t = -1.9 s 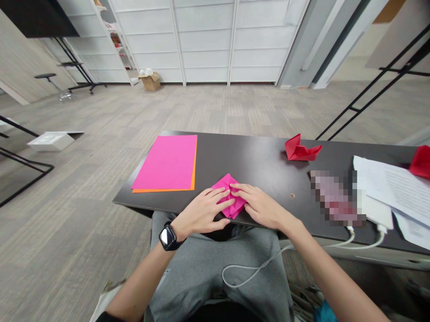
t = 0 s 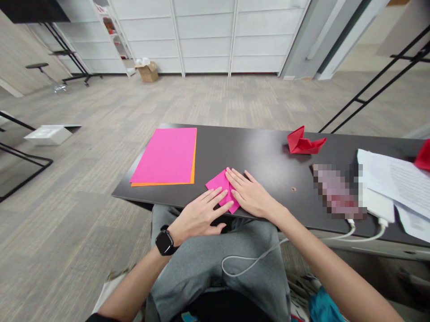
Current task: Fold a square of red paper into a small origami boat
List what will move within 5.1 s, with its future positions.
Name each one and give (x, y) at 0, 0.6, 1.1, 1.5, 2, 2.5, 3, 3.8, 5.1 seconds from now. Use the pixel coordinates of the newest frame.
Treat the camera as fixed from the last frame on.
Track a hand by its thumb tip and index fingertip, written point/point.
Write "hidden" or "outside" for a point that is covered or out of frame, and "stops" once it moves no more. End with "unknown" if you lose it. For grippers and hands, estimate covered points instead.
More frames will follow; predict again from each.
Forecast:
pink origami paper sheet: (224, 190) (231, 192) (233, 191) (232, 192) (232, 191) (234, 191) (228, 190) (229, 193) (227, 197)
left hand: (223, 224)/(231, 204) (221, 213)/(230, 200) (223, 211)/(231, 207) (225, 212)/(231, 208) (225, 212)/(232, 208) (229, 223)/(232, 208) (226, 219)/(232, 202) (213, 209)/(219, 189) (212, 182)/(216, 174)
right hand: (234, 190)/(224, 175) (241, 206)/(228, 188) (244, 210)/(236, 212) (240, 210)/(240, 217) (238, 214)/(237, 218) (241, 213)/(233, 207) (232, 205)/(228, 184) (227, 221)/(225, 188) (226, 220)/(232, 182)

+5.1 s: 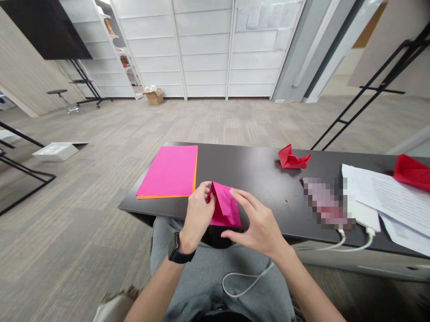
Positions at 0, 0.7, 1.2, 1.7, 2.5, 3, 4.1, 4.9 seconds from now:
pink origami paper sheet: (224, 206) (229, 213) (231, 217) (230, 208) (231, 212) stops
left hand: (211, 193)/(214, 186) (214, 207)/(222, 206) (221, 217)/(223, 212) (220, 213)/(225, 210) (221, 225)/(230, 216) (223, 222)/(231, 215) (226, 200)/(229, 195) (224, 199)/(229, 193)
right hand: (223, 227)/(228, 192) (238, 217)/(225, 204) (240, 219)/(229, 207) (240, 214)/(229, 208) (241, 223)/(227, 207) (240, 220)/(231, 208) (236, 208)/(231, 191) (236, 208)/(228, 196)

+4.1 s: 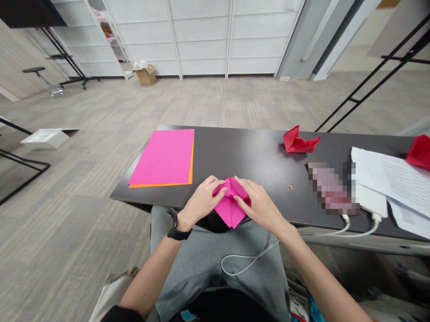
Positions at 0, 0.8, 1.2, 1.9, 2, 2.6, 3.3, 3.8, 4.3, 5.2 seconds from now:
pink origami paper sheet: (230, 202) (229, 200) (229, 199) (227, 194) (226, 196) (230, 195) (231, 192) (232, 205) (246, 213) (241, 209)
left hand: (225, 188)/(229, 183) (223, 187)/(228, 180) (222, 186)/(227, 179) (220, 201)/(226, 203) (218, 206)/(226, 207) (221, 214)/(227, 213) (221, 213)/(227, 213) (223, 210)/(224, 193) (218, 203)/(226, 202) (217, 199)/(213, 189)
right hand: (236, 197)/(231, 178) (236, 196)/(227, 184) (235, 188)/(226, 182) (241, 199)/(231, 196) (240, 205)/(230, 205) (242, 217)/(232, 213) (238, 212)/(235, 218) (248, 207)/(246, 208) (254, 196)/(258, 177) (264, 206)/(258, 183)

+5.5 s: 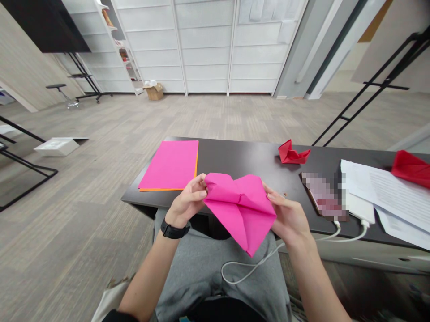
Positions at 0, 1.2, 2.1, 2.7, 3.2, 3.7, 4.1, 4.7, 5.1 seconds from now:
pink origami paper sheet: (241, 208) (242, 198) (246, 195) (229, 199) (237, 220) (237, 213) (234, 207) (238, 201) (244, 203)
left hand: (208, 194)/(209, 183) (214, 197)/(209, 194) (202, 214)/(201, 214) (183, 202)/(175, 203) (198, 244)/(198, 235) (177, 238)/(185, 240) (191, 226)/(208, 215) (235, 220)/(239, 198) (230, 214)/(231, 192)
right hand: (265, 197)/(255, 181) (271, 189)/(287, 183) (293, 201)/(302, 208) (286, 191)/(288, 191) (270, 223)/(276, 215) (300, 236)/(292, 242) (289, 235)/(267, 220) (237, 209)/(236, 188) (266, 206)/(264, 188)

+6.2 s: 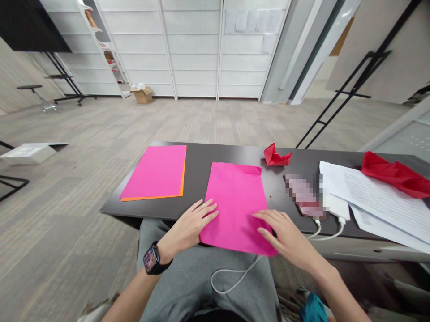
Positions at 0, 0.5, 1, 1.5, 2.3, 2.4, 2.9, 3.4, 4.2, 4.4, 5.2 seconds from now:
pink origami paper sheet: (236, 206) (229, 196) (229, 216) (225, 191) (221, 192) stops
left hand: (205, 230)/(220, 216) (204, 204)/(206, 206) (201, 223)/(209, 220) (206, 192)/(196, 180) (200, 201)/(202, 195) (200, 202)/(202, 197) (210, 202)/(214, 194) (211, 199)/(216, 187) (197, 177)/(198, 170) (199, 176)/(198, 171) (220, 206)/(223, 194)
right hand: (259, 228)/(252, 217) (270, 246)/(250, 217) (257, 221)/(248, 217) (252, 201)/(248, 191) (245, 205)/(241, 193) (245, 206)/(241, 193) (243, 206)/(239, 192) (241, 199)/(238, 192) (219, 194)/(220, 179) (219, 194)/(220, 179) (223, 194)/(221, 179)

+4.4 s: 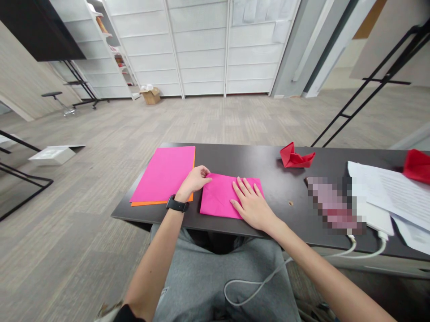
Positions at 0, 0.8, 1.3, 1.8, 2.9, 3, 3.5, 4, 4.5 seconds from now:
pink origami paper sheet: (230, 197) (233, 196) (233, 197) (234, 197) (230, 203) (228, 204) (237, 222) (237, 201) (235, 202)
left hand: (209, 180)/(209, 175) (233, 215)/(236, 200) (231, 214)/(235, 198) (227, 220)/(233, 201) (208, 240)/(223, 233) (221, 247)/(232, 239) (210, 245)/(229, 226) (220, 207)/(216, 194) (216, 207)/(220, 199)
right hand: (232, 200)/(232, 184) (236, 200)/(233, 184) (234, 232)/(230, 206) (257, 237)/(252, 211) (268, 247)/(259, 218) (256, 252)/(242, 227) (265, 241)/(249, 234) (259, 206)/(257, 195) (256, 205)/(249, 199)

